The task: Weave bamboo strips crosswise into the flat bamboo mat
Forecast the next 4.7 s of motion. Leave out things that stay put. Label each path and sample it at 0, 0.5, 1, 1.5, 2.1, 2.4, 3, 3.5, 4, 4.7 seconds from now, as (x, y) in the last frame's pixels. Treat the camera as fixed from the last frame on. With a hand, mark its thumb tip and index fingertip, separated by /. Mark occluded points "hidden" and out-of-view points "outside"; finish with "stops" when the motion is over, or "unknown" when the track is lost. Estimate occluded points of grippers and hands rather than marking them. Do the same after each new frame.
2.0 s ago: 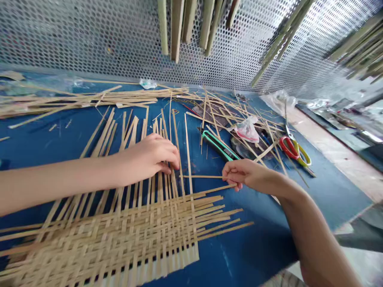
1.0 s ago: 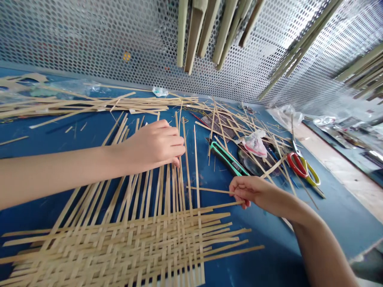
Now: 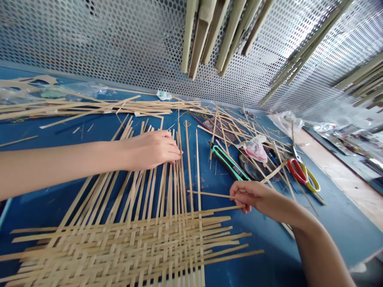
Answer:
thin bamboo strip: (214, 195) (213, 194) (213, 194) (214, 186) (216, 191) (215, 191) (214, 190) (209, 186) stops
left hand: (176, 156)/(179, 161) (178, 174)/(184, 171) (181, 177)/(183, 183) (179, 178)/(181, 185) (178, 176)/(187, 172) (180, 179)/(189, 180) (192, 188)/(186, 190) (185, 179)/(179, 183) (179, 170)/(178, 183) (179, 168)/(178, 182)
right hand: (230, 200)/(233, 201) (231, 198)/(232, 201) (230, 198)/(232, 200) (231, 187)/(221, 192) (224, 199)/(228, 197) (225, 200)/(229, 198) (223, 197)/(226, 197) (219, 193)/(219, 194) stops

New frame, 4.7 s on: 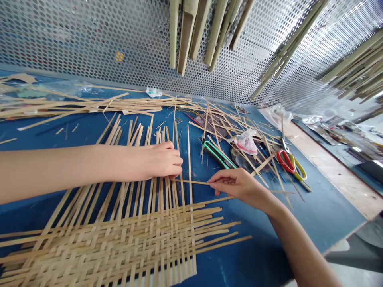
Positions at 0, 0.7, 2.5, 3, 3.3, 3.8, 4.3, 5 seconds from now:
thin bamboo strip: (199, 183) (197, 183) (197, 184) (196, 184) (193, 183) (187, 181) (186, 183) (178, 183)
left hand: (169, 165)/(169, 178) (160, 160)/(171, 175) (163, 171)/(157, 175) (164, 170)/(158, 177) (161, 169)/(158, 177) (145, 165)/(157, 179) (147, 163)/(151, 177) (139, 169)/(129, 181)
right hand: (209, 186)/(207, 188) (208, 188)/(204, 188) (208, 188)/(209, 186) (209, 189)/(210, 186) (202, 188)/(205, 184) (199, 183)/(199, 184) (200, 185)/(200, 186) (195, 185)/(193, 187)

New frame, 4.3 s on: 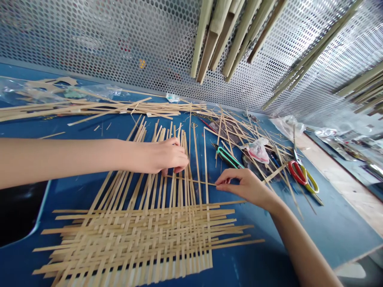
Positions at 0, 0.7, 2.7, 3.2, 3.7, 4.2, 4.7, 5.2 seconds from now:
left hand: (170, 162)/(173, 174) (163, 166)/(155, 176) (178, 164)/(177, 157) (164, 163)/(163, 168) (154, 168)/(151, 178) (157, 166)/(146, 181) (160, 167)/(148, 178) (156, 164)/(145, 178)

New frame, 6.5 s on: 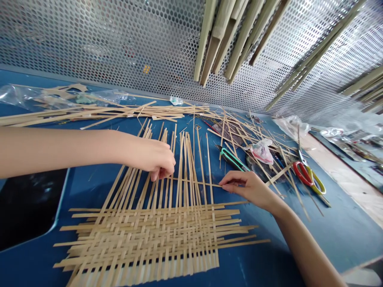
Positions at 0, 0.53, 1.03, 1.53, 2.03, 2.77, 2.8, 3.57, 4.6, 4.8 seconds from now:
left hand: (160, 173)/(153, 181) (157, 168)/(154, 177) (156, 165)/(154, 178) (156, 164)/(156, 177) (156, 176)/(152, 185) unknown

